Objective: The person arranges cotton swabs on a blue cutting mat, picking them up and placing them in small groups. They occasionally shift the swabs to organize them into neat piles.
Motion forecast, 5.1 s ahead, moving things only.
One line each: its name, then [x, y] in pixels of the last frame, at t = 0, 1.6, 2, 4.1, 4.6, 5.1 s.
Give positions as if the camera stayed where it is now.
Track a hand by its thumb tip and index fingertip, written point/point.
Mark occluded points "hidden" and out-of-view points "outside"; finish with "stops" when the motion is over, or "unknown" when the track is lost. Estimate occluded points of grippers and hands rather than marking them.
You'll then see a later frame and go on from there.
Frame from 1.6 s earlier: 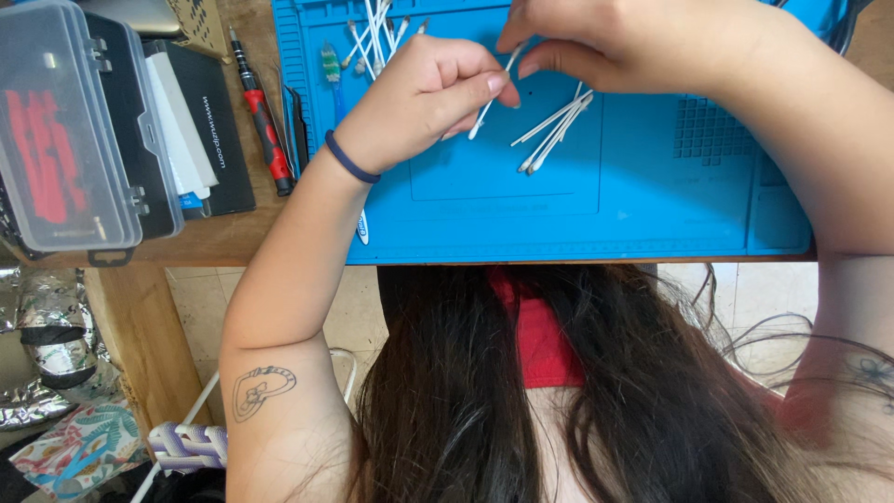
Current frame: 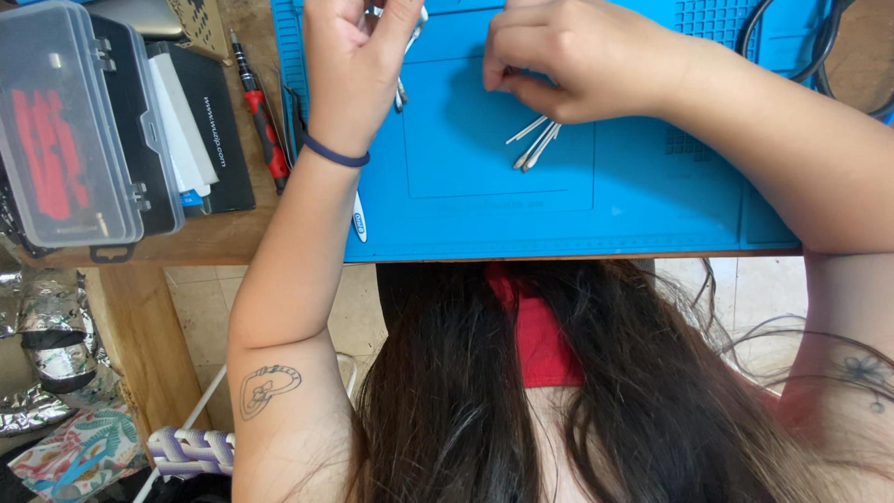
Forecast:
white cotton swab: hidden [492, 41] [485, 45] outside outside outside
left hand: outside/[413, 9] [490, 57]/[498, 74] [507, 64]/[509, 55] outside unknown

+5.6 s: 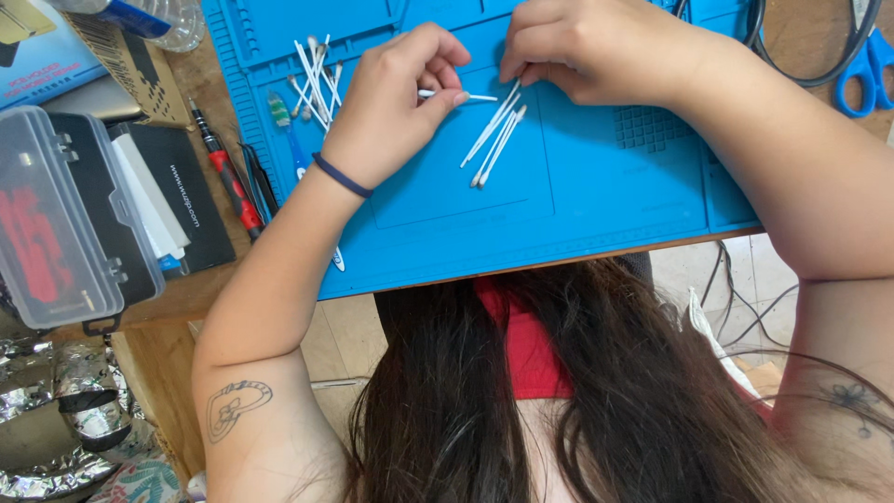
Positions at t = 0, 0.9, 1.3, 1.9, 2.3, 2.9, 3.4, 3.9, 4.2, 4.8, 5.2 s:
white cotton swab: [508, 98] [481, 92] hidden hidden hidden hidden hidden hidden hidden hidden hidden
pair of white cotton swabs: [487, 134] [487, 134] [487, 134] [487, 134] [487, 134] [490, 132] [486, 134] [479, 134] [477, 125] [474, 128] [470, 115]
left hand: [465, 98]/[465, 74] [465, 105]/[466, 107] [285, 73]/[283, 90] [373, 66]/[337, 94] [468, 164]/[451, 148] [449, 168]/[443, 151] [452, 166]/[445, 148] [447, 157]/[446, 155] [439, 147]/[440, 149] [443, 153]/[449, 154] [443, 133]/[442, 123]
right hand: [523, 74]/[510, 82] [502, 98]/[490, 65] [502, 93]/[497, 70] [522, 123]/[503, 98] [531, 100]/[511, 89] [522, 106]/[514, 101] [500, 140]/[492, 122] [493, 122]/[492, 123] [498, 115]/[495, 109] [485, 112]/[489, 105] [493, 108]/[495, 100]

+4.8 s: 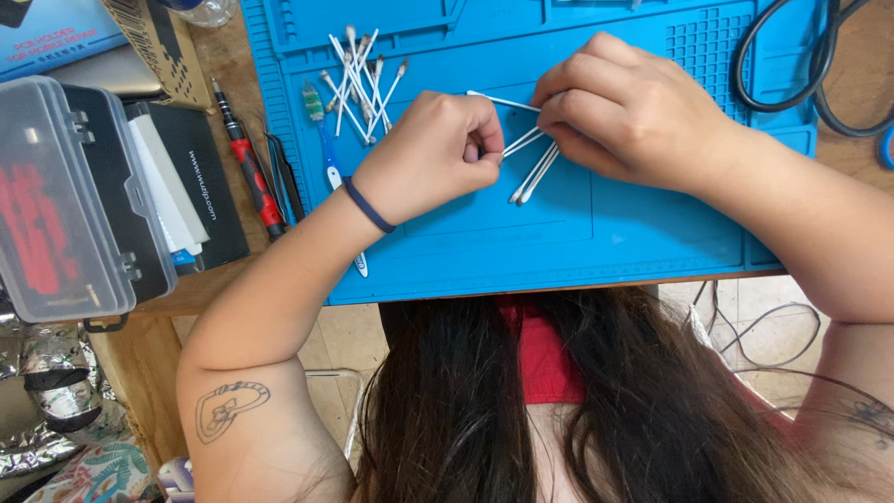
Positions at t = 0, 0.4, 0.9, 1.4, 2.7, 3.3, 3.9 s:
pair of white cotton swabs: [521, 141] [518, 131] [518, 152] [531, 163] hidden hidden hidden
left hand: [486, 163]/[493, 166] [491, 144]/[494, 134] [521, 179]/[507, 169] [510, 159]/[499, 183] [400, 66]/[329, 96] [449, 83]/[398, 83] [510, 147]/[469, 144]
right hand: [545, 129]/[549, 122] [552, 125]/[554, 117] [536, 147]/[543, 136] [555, 151]/[558, 161] [543, 135]/[535, 125] [589, 140]/[586, 112] [579, 157]/[580, 138]

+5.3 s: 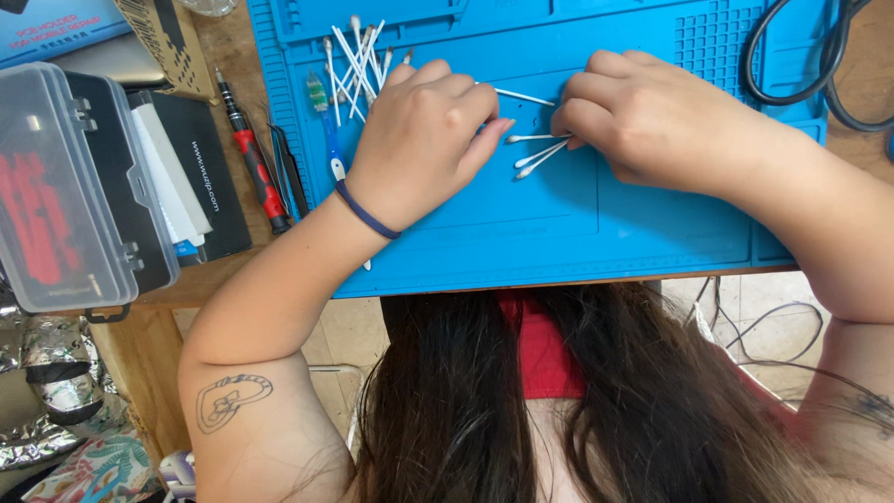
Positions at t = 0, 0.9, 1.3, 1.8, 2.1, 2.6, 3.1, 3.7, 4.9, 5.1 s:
small bunch of cotton swabs: [543, 151] [530, 131] [534, 126] [530, 132] stops
left hand: [508, 126]/[481, 128] [545, 143]/[539, 138] [541, 138]/[533, 129] [540, 137]/[535, 118] [544, 143]/[534, 128] [546, 149]/[538, 134] [541, 142]/[545, 115] [547, 153]/[541, 130] stops
right hand: [592, 141]/[569, 133] [555, 144]/[558, 134] [542, 179]/[550, 165] [536, 212]/[536, 98] [537, 225]/[530, 102] [532, 197]/[535, 83] [530, 203]/[529, 77] [546, 192]/[538, 77] [562, 142]/[564, 55] [567, 131]/[572, 46]

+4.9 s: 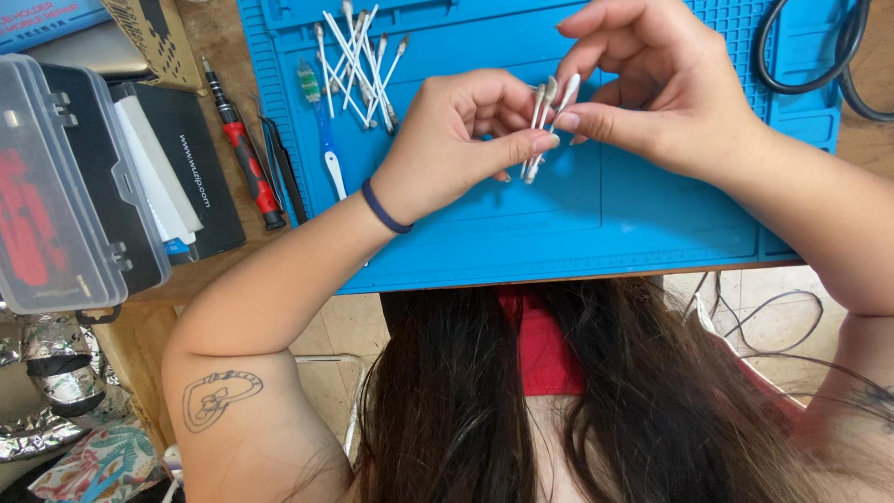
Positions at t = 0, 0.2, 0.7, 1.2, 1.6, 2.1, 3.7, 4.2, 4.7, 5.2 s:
white cotton swab: [517, 83] [517, 83] [517, 83] [517, 83] [517, 83] [517, 83] [517, 83] [522, 85] [526, 52] [536, 78]
white cotton swab: [556, 120] [559, 119] [580, 95] [560, 95] [544, 143] [676, 59] [577, 54] [597, 64] [586, 32] [555, 79]
left hand: [555, 151]/[547, 131] [552, 144]/[544, 125] [350, 59]/[328, 87] [487, 130]/[467, 85] [534, 157]/[512, 163] [481, 104]/[479, 117] [385, 58]/[361, 38] [469, 54]/[472, 78] [470, 48]/[473, 57] [509, 90]/[505, 91]
right hand: [568, 133]/[572, 40] [574, 121]/[581, 30] [598, 74]/[604, 62] [578, 109]/[590, 93] [553, 153]/[557, 140] [693, 49]/[693, 77] [587, 85]/[577, 69] [607, 44]/[581, 36] [592, 48]/[604, 51] [580, 67]/[567, 63]

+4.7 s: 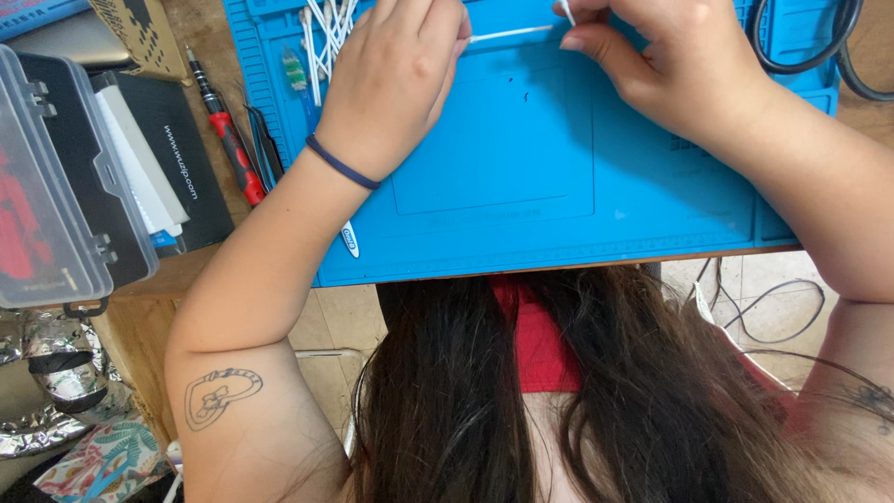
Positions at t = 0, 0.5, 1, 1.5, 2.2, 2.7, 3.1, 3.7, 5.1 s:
white cotton swab: [506, 34] [517, 61] [532, 10] outside hidden hidden outside hidden hidden
white cotton swab: [567, 13] [535, 61] [538, 12] outside hidden hidden outside hidden hidden
large bunch of used cotton swabs: [327, 38] [327, 38] [327, 38] [327, 38] [346, 78] [345, 60] [329, 83] [447, 20] outside
left hand: [451, 33]/[454, 42] [492, 75]/[487, 76] [462, 34]/[453, 20] [227, 154]/[215, 132] [318, 234]/[322, 235] [320, 235]/[324, 233] [314, 237]/[310, 207] [393, 72]/[358, 87] [400, 26]/[410, 36]
right hand: [576, 31]/[588, 33] [564, 49]/[551, 46] outside outside [351, 52]/[334, 45] [363, 62]/[335, 37] [342, 97]/[344, 81] [440, 45]/[443, 30] outside/[456, 11]

